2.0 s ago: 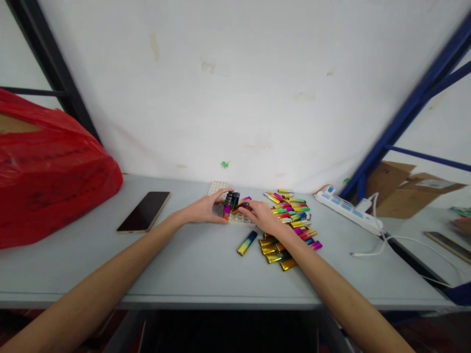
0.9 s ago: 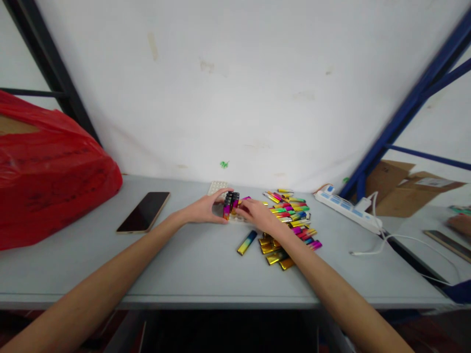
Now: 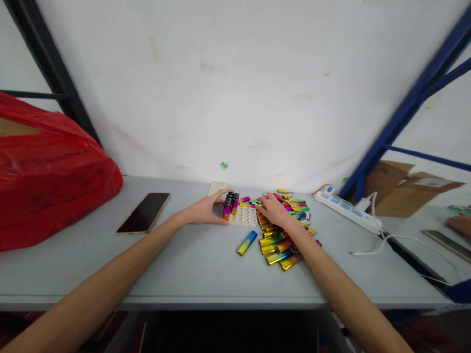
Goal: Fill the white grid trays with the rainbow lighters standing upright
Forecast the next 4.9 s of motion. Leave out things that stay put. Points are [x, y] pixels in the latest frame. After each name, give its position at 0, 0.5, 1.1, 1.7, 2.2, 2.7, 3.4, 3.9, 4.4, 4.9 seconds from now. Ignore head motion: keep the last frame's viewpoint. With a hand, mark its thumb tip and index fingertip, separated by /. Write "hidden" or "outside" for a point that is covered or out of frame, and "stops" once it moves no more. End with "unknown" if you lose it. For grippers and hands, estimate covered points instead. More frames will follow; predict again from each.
green and gold lighter: [257, 203] [258, 203] [260, 195] [259, 202] [253, 200] [246, 208] [236, 207] stops
right hand: [255, 206]/[256, 202] [256, 205]/[256, 201] [257, 196]/[257, 191] [250, 201]/[259, 210] [244, 199]/[249, 207] [238, 204]/[243, 211] [229, 212]/[238, 209] [248, 202]/[243, 195] [256, 200]/[253, 201] [259, 200]/[256, 197]

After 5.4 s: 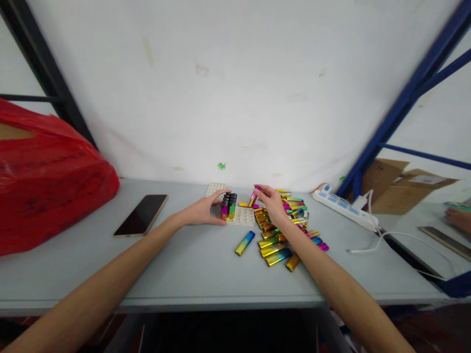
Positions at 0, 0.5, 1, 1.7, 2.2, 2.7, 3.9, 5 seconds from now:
magenta and gold lighter: [254, 197] [256, 194] [256, 200] [249, 202] [239, 207] [234, 210] stops
right hand: [254, 190]/[254, 186] [250, 189]/[248, 192] [247, 197]/[256, 207] [240, 199]/[245, 209] [234, 206]/[242, 216] [229, 213]/[236, 214] [254, 203]/[249, 202] [255, 193]/[254, 196]

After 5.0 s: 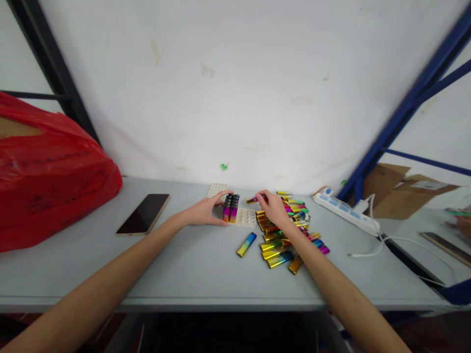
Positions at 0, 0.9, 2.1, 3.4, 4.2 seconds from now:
magenta and gold lighter: [255, 199] hidden [248, 204] [242, 203] [241, 202]

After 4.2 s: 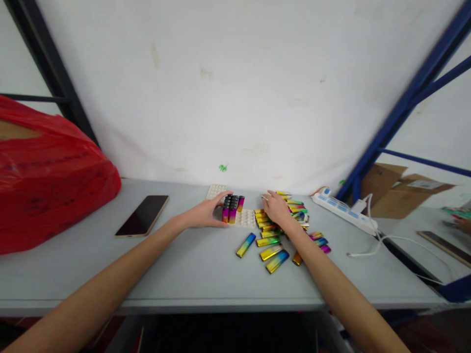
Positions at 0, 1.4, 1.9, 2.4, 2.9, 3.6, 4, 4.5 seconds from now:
silver and gold lighter: [266, 197] [256, 195] [258, 195] [258, 197] [258, 200] [257, 202] [251, 204] [243, 207]
right hand: [263, 199]/[262, 198] [252, 199]/[253, 191] [252, 194]/[253, 199] [251, 196]/[258, 205] [253, 197]/[262, 208] [252, 202]/[260, 210] [245, 201]/[250, 209] [241, 208]/[245, 212]

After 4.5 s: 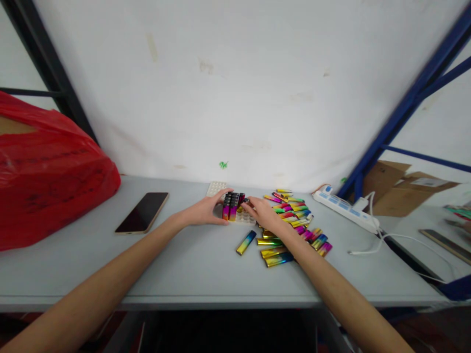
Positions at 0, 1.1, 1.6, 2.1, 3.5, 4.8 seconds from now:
right hand: [241, 205]/[245, 210] [255, 198]/[257, 200] [275, 195]/[278, 188] unknown

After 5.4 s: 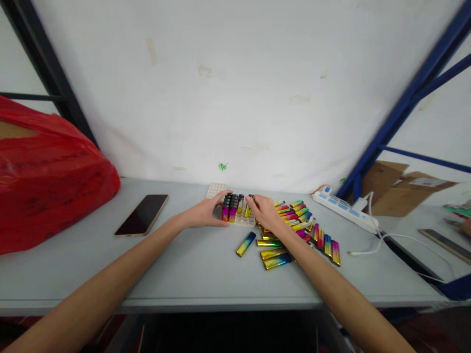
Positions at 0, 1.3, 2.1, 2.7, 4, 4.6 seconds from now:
silver and gold lighter: [249, 206] [242, 206] [240, 210] stops
right hand: [246, 197]/[250, 208] [237, 209]/[241, 206] [262, 196]/[260, 196] [260, 205]/[259, 203] [259, 191]/[259, 194] [258, 189]/[255, 194]

